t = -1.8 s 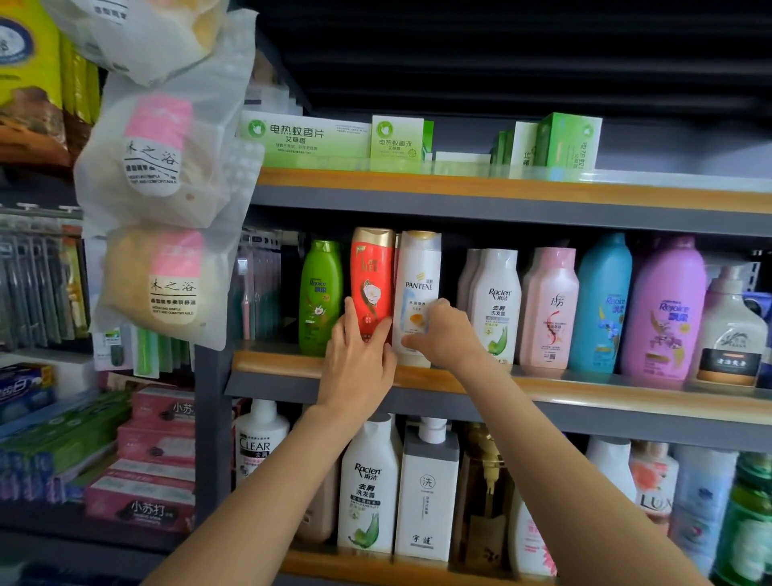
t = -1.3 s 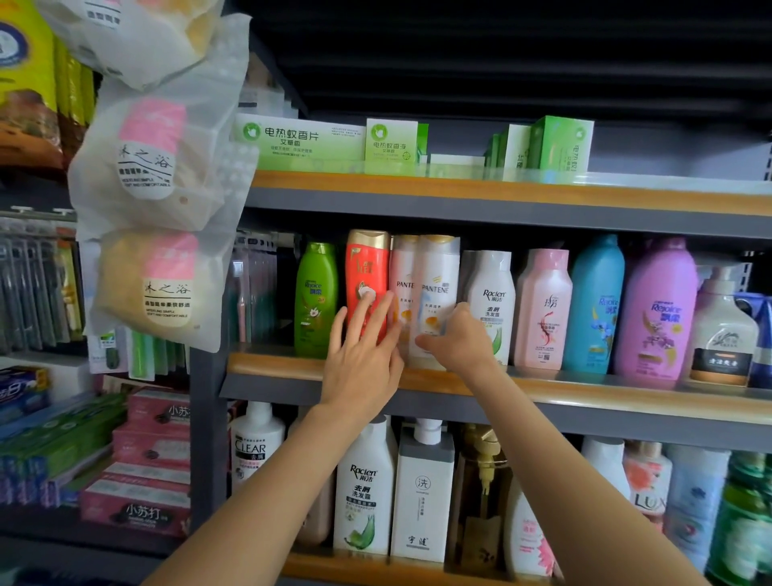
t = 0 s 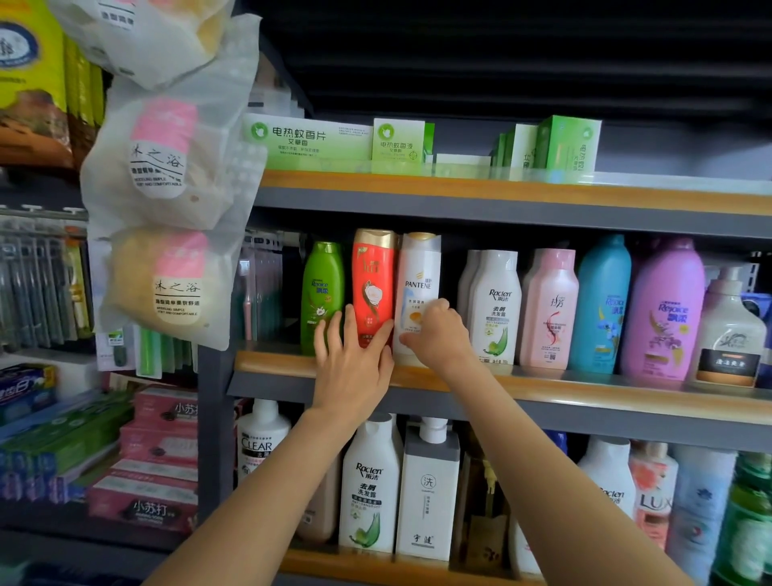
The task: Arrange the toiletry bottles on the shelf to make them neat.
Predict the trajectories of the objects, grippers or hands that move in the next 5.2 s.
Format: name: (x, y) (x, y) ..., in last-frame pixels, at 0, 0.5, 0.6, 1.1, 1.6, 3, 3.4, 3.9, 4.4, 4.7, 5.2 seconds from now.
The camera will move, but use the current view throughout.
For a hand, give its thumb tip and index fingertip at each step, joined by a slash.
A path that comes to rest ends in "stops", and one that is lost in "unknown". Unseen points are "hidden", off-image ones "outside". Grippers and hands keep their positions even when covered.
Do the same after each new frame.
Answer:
white Pantene bottle with blue label: (417, 300) (418, 300) (417, 300) (417, 300) (416, 296) (417, 297) (396, 283) (354, 282) (359, 286) (366, 291) (377, 298)
white Pantene bottle with yellow swirl: hidden hidden hidden hidden hidden hidden hidden hidden (437, 349) (436, 307) (443, 312)
left hand: (380, 348)/(379, 330) (380, 348)/(379, 327) (381, 348)/(378, 328) (377, 350)/(377, 330) (440, 335)/(436, 312) (406, 331)/(393, 302) (424, 296)/(383, 280) (379, 269)/(348, 273) (379, 272)/(352, 272) (387, 276)/(358, 276) (399, 283)/(371, 284)
right hand: (399, 335)/(427, 314) (399, 349)/(429, 318) (398, 348)/(431, 315) (404, 354)/(431, 321) (490, 263)/(504, 236) (403, 322)/(429, 310) (404, 330)/(397, 302) (398, 339)/(401, 331) (410, 338)/(433, 310) (429, 341)/(461, 318) (420, 323)/(449, 309)

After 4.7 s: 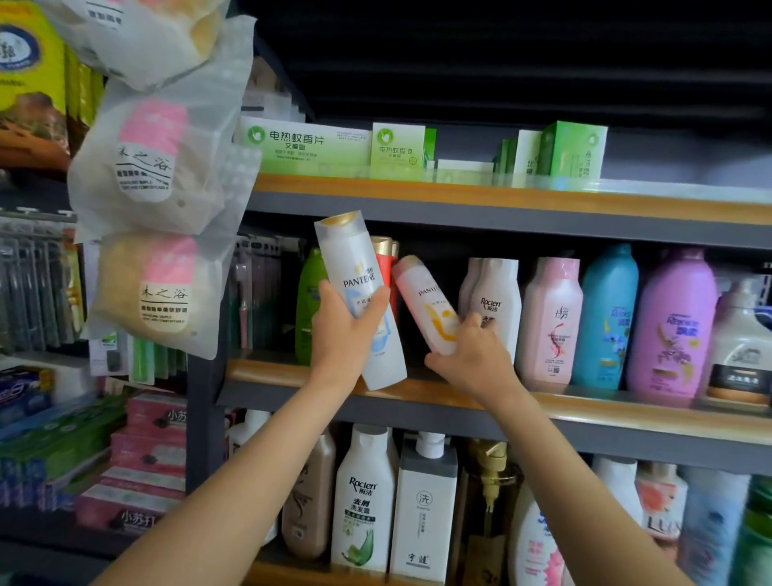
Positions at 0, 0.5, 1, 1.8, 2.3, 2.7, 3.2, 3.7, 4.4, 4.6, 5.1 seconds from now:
white Pantene bottle with blue label: (361, 300) (373, 308) (369, 317) (369, 315) (362, 313) (403, 308) (422, 309) (422, 306) stops
white Pantene bottle with yellow swirl: (434, 317) (442, 322) (429, 300) (412, 308) (418, 308) (433, 306) hidden hidden hidden hidden hidden
white Rocien bottle with green aloe picture: (496, 317) (496, 317) (496, 317) (496, 317) (496, 317) (496, 317) (496, 317) (496, 317) (484, 319) (466, 318) (463, 319)
white Rocien bottle with coconut picture: (468, 296) (468, 296) (468, 296) (468, 296) (468, 296) (468, 296) (468, 296) (468, 296) (468, 296) (468, 296) (522, 316)
left hand: (383, 284)/(354, 284) (395, 292)/(367, 292) (390, 302)/(362, 299) (391, 302)/(363, 298) (385, 301)/(357, 297) (432, 308)/(406, 282) (445, 313)/(405, 308) (418, 319)/(394, 307) (473, 330)/(458, 294) (485, 328)/(466, 274) (486, 356)/(468, 280)
right hand: (426, 352)/(460, 328) (418, 333)/(448, 319) (404, 305)/(445, 299) (399, 307)/(418, 307) (388, 323)/(426, 310) (418, 331)/(410, 315) (416, 340)/(435, 323) (420, 328)/(433, 318) (492, 303)/(499, 288) (473, 306)/(481, 292) (510, 284)/(500, 243)

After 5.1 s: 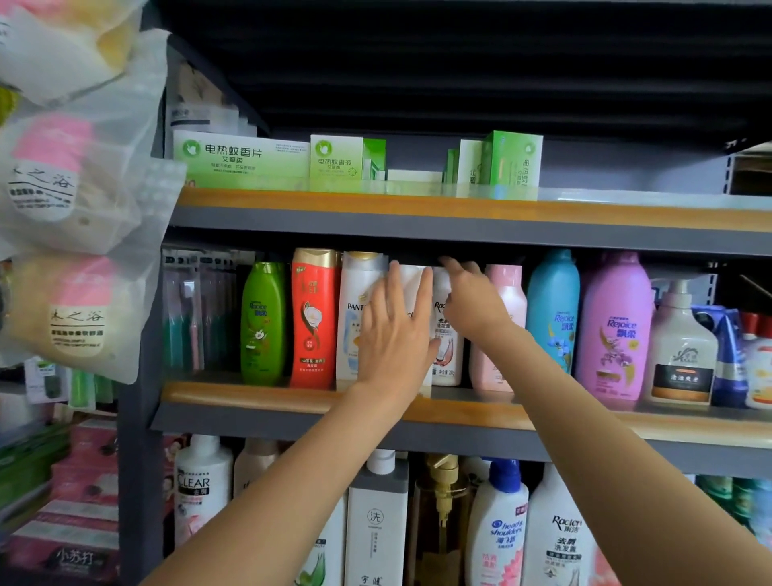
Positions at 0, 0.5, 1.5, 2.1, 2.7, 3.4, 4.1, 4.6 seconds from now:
white Rocien bottle with green aloe picture: (410, 329) (412, 331) (391, 310) (388, 344) (379, 335) (376, 333) (374, 338) (371, 339)
white Rocien bottle with coconut picture: (444, 326) (446, 326) (424, 326) (421, 329) (413, 330) stops
white Rocien bottle with green picture: hidden hidden (447, 329) (447, 329) (445, 322) (440, 323) (436, 316) (436, 316)
left hand: (432, 366)/(412, 290) (431, 362)/(404, 279) (419, 260)/(402, 244) (401, 286)/(408, 277) (392, 271)/(398, 275) (389, 270)/(393, 275) (386, 274)/(390, 279) (386, 277)/(391, 280)
right hand: (455, 292)/(445, 251) (434, 289)/(440, 259) (413, 279)/(418, 256) (409, 280)/(415, 262) (431, 253)/(424, 274) (442, 293)/(449, 264) (434, 342)/(428, 344) (431, 327)/(447, 296)

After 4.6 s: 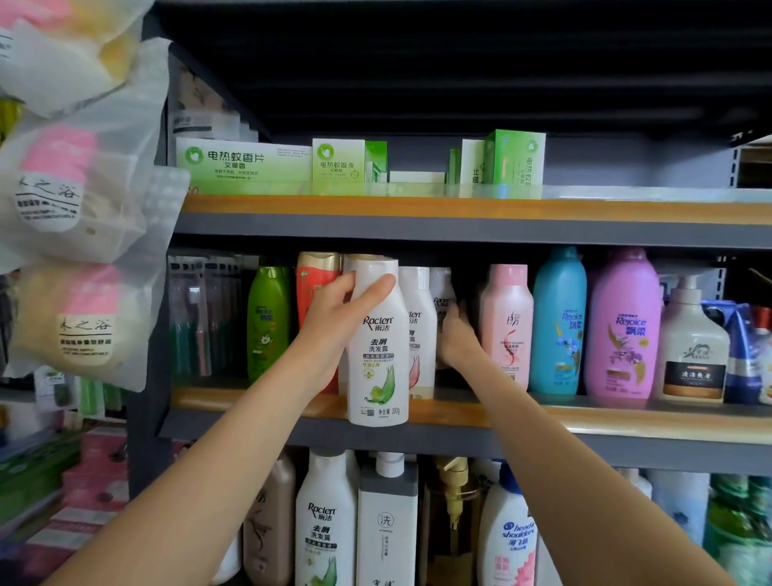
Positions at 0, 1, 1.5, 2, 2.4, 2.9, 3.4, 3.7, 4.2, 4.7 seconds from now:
white Rocien bottle with green aloe picture: (378, 342) (377, 341) (380, 343) (384, 345) (379, 343) (369, 343) (403, 323) (413, 322) (433, 317) (418, 334)
white Rocien bottle with coconut picture: (419, 332) (419, 332) (419, 332) (419, 332) (418, 332) (415, 333) (407, 331) (401, 330) (386, 326) (386, 326)
left hand: (391, 279)/(396, 282) (390, 280)/(396, 281) (393, 281)/(399, 282) (397, 281)/(399, 284) (389, 279)/(397, 282) (380, 279)/(387, 282) (416, 257)/(417, 268) (403, 236)/(419, 252) (377, 279)/(397, 274) (404, 341)/(408, 351)
right hand: (437, 328)/(452, 297) (434, 286)/(446, 261) (419, 273)/(410, 269) (430, 294)/(445, 278) (408, 363)/(427, 343) (408, 373)/(432, 342) (409, 313)/(412, 320) (407, 341)/(411, 320) (424, 345)/(434, 312) (414, 351)/(433, 336)

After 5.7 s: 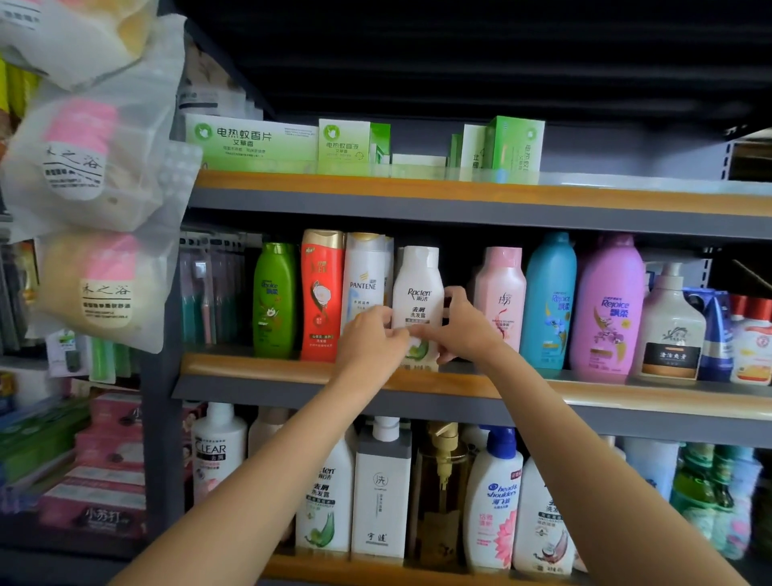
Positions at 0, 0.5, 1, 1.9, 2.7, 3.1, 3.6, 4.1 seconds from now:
pale pink shampoo bottle: (498, 309) (498, 309) (498, 309) (498, 309) (498, 309) (496, 309) (494, 308) (480, 308)
left hand: (404, 323)/(403, 318) (438, 320)/(424, 316) (429, 331)/(425, 324) (356, 329)/(342, 322) (372, 336)/(344, 313) (448, 316)/(450, 296) (469, 325)/(472, 301) (458, 326)/(459, 293)
right hand: (411, 326)/(435, 295) (402, 346)/(419, 328) (416, 357)/(429, 343) (397, 350)/(435, 324) (399, 349)/(440, 323) (494, 270)/(512, 240) (485, 298)/(502, 237) (457, 285)/(509, 239)

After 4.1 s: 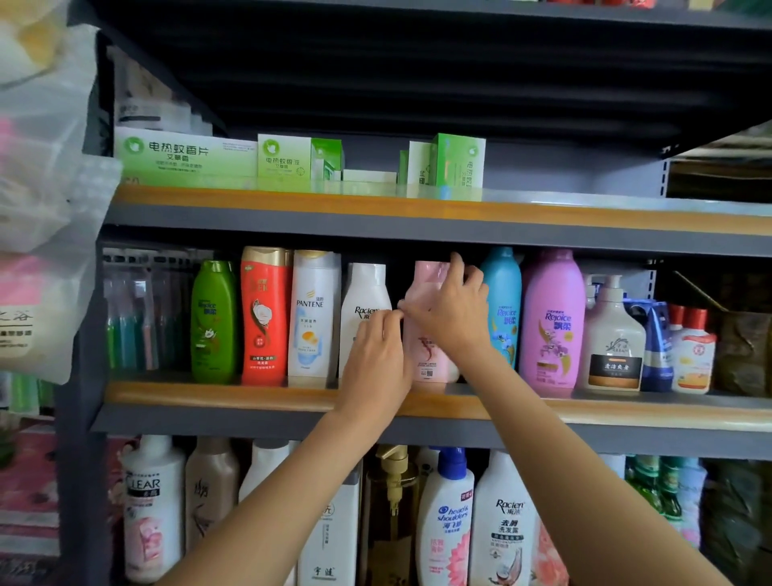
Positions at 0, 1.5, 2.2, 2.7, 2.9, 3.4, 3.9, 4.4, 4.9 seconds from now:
left hand: (401, 344)/(402, 309) (397, 363)/(397, 323) (399, 323)/(408, 287) (425, 282)/(415, 241) (429, 283)/(418, 245) (367, 316)/(360, 270) (351, 346)/(341, 312) (368, 344)/(364, 331) (370, 345)/(381, 324)
right hand: (402, 301)/(454, 254) (394, 319)/(458, 294) (426, 324)/(449, 317) (387, 362)/(427, 346) (389, 349)/(432, 328) (414, 338)/(462, 305) (330, 317)/(386, 285) (326, 314)/(377, 285) (381, 333)/(388, 292)

